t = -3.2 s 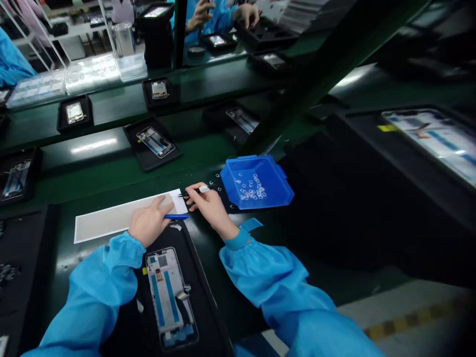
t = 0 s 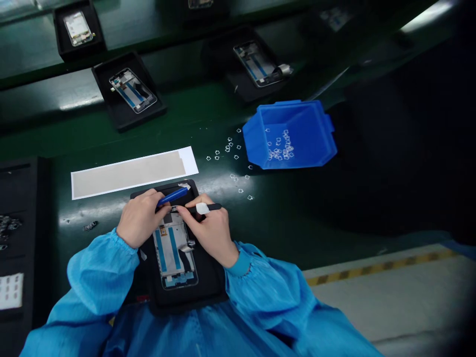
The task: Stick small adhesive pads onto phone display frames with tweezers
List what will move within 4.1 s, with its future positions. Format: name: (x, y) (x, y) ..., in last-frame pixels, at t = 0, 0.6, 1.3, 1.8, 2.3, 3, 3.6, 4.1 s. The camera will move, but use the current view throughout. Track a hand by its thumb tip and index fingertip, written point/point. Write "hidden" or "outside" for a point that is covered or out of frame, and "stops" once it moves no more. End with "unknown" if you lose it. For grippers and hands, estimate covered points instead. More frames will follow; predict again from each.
black tweezers with white wrap: (199, 209) (222, 214) (207, 199) (227, 192) (227, 202) (134, 232) (143, 217) (152, 225)
blue pen-shaped tool with cream tip: (172, 196) (138, 289) outside (111, 132) (106, 181) (98, 261) (96, 238) (42, 313)
black tray with phone display frame: (181, 249) (174, 259) (41, 115) outside stops
black tray with phone display frame: (129, 90) (129, 90) (129, 90) (109, 77) (142, 160) (179, 253) stops
small black components: (91, 226) (91, 226) (91, 226) (91, 226) (91, 226) (110, 235) (104, 226) (76, 241)
left hand: (166, 204)/(164, 206) (140, 273)/(135, 248) (20, 114)/(6, 110) (101, 135)/(104, 126) unknown
right hand: (180, 205)/(186, 211) (203, 201)/(199, 204) (191, 193)/(181, 192) (213, 180)/(197, 172) (215, 189)/(211, 173) (114, 242)/(106, 225) (121, 239)/(120, 214) (131, 244)/(128, 220)

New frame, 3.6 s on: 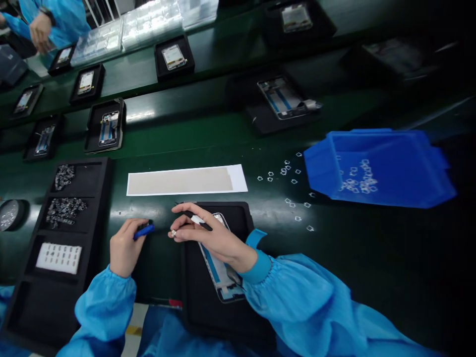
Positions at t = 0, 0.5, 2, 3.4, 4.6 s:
black tweezers with white wrap: (197, 220) (205, 229) (228, 231) (464, 193) (262, 228)
blue pen-shaped tool with cream tip: (144, 231) (122, 274) (146, 247) (164, 227) (210, 232)
left hand: (150, 228)/(149, 223) (119, 271)/(152, 266) (162, 238)/(163, 239) (176, 228)/(163, 220) (223, 232)/(225, 225)
right hand: (176, 235)/(174, 213) (186, 241)/(181, 220) (204, 230)/(205, 215) (360, 183)/(395, 168) (247, 222)/(238, 211)

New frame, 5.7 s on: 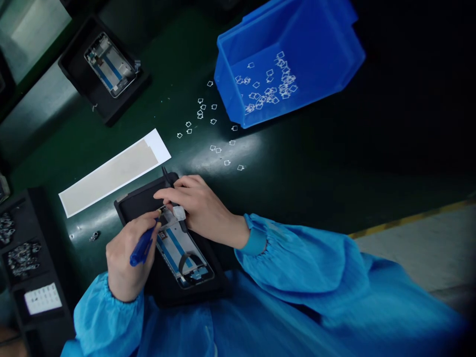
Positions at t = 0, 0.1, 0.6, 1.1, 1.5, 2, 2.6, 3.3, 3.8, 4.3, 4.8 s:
black tweezers with white wrap: (176, 201) (175, 201) (175, 201) (175, 201) (175, 201) (175, 201) (175, 202) (175, 201) (175, 201) (198, 203) (189, 209)
blue pen-shaped tool with cream tip: (144, 244) (143, 246) (129, 249) (140, 258) (143, 259) (138, 250) (157, 257) (126, 236) (107, 217) (162, 239) (164, 238)
left hand: (156, 226)/(154, 222) (156, 227)/(156, 223) (153, 229)/(149, 229) (156, 231)/(157, 236) (159, 232)/(158, 233) (158, 226)/(156, 229) (163, 233)/(164, 228) (148, 225)/(143, 224) (124, 216)/(116, 215) (145, 234)/(154, 219) (146, 232)/(154, 218)
right hand: (169, 200)/(155, 199) (169, 200)/(155, 199) (172, 200)/(155, 198) (173, 202)/(157, 200) (172, 203)/(157, 200) (174, 201)/(157, 199) (174, 202)/(157, 201) (171, 203)/(156, 200) (170, 204)/(154, 199) (176, 206)/(173, 201) (166, 213)/(177, 215)

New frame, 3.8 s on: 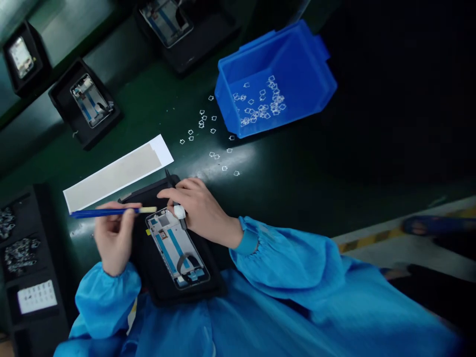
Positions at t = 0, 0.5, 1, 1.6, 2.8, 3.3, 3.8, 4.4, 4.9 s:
black tweezers with white wrap: (176, 200) (199, 202) (189, 207) (195, 209) (186, 208) (185, 202) (217, 199) (173, 217) (113, 235)
blue pen-shaped tool with cream tip: (113, 211) (163, 236) (164, 236) (167, 235) outside (50, 151) (72, 240) (92, 253) (100, 262)
black tray with phone display frame: (173, 243) (173, 243) (173, 243) (173, 243) (2, 185) outside stops
black tray with phone display frame: (86, 103) (86, 103) (86, 103) (86, 103) (86, 103) (86, 103) (123, 205) (169, 244) (169, 244)
small black components: (97, 234) (97, 234) (97, 234) (97, 234) (97, 234) (97, 234) (96, 237) (94, 240) (101, 247)
left hand: (129, 211)/(121, 209) (146, 231)/(155, 217) (148, 229)/(155, 216) (149, 229)/(158, 215) outside (43, 155)/(39, 156) (77, 241)/(79, 227) (96, 250)/(90, 240) (102, 249)/(102, 244)
right hand: (172, 203)/(157, 198) (178, 204)/(175, 200) (168, 210)/(178, 213) (173, 209)/(180, 213) (172, 200)/(160, 196) (169, 197)/(160, 192) (200, 189)/(196, 168) (158, 217)/(148, 203) (98, 253)/(96, 237)

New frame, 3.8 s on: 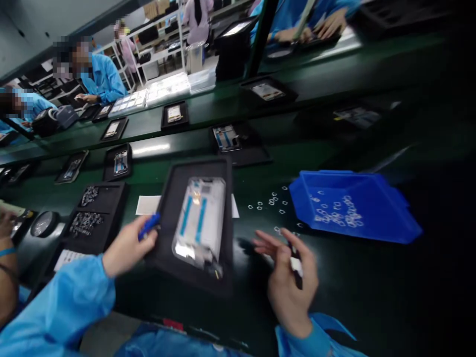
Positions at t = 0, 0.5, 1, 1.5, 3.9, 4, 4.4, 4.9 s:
black tweezers with white wrap: (295, 263) (244, 255) (176, 242) (190, 239) (285, 231) (253, 239) (246, 246) (240, 244)
blue pen-shaped tool with cream tip: (149, 226) (142, 247) (153, 257) (148, 243) hidden (161, 245) (172, 236) (191, 252)
black tray with phone display frame: (195, 223) (216, 282) stops
small black components: (148, 237) (147, 238) (158, 247) hidden hidden hidden hidden (148, 235)
left hand: (154, 229)/(155, 220) (147, 247)/(144, 235) (158, 248)/(161, 243) (151, 241)/(151, 235) unknown
right hand: (280, 245)/(277, 229) (225, 248)/(224, 233) (159, 248)/(160, 235) (170, 245)/(173, 234) (267, 226)/(266, 217) (242, 234)/(237, 227) (239, 243)/(229, 238) (232, 245)/(225, 236)

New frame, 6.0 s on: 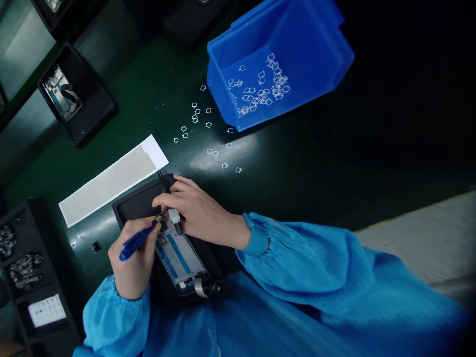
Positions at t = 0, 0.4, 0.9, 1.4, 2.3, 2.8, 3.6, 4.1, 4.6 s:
black tweezers with white wrap: (172, 206) (172, 205) (171, 205) (195, 141) (156, 140) (191, 202) (184, 205) (189, 206) (185, 214)
blue pen-shaped tool with cream tip: (139, 239) (133, 249) (140, 221) (145, 199) (160, 182) (130, 206) (154, 206) (166, 206) (164, 206)
left hand: (158, 225)/(155, 225) (127, 242)/(136, 240) unknown
right hand: (175, 209)/(155, 210) (171, 214)/(153, 211) (159, 204)/(141, 197) (167, 148)/(166, 151) (137, 148)/(153, 145) (167, 204)/(186, 204) (165, 209)/(178, 210) (169, 209)/(181, 214) (164, 217)/(177, 219)

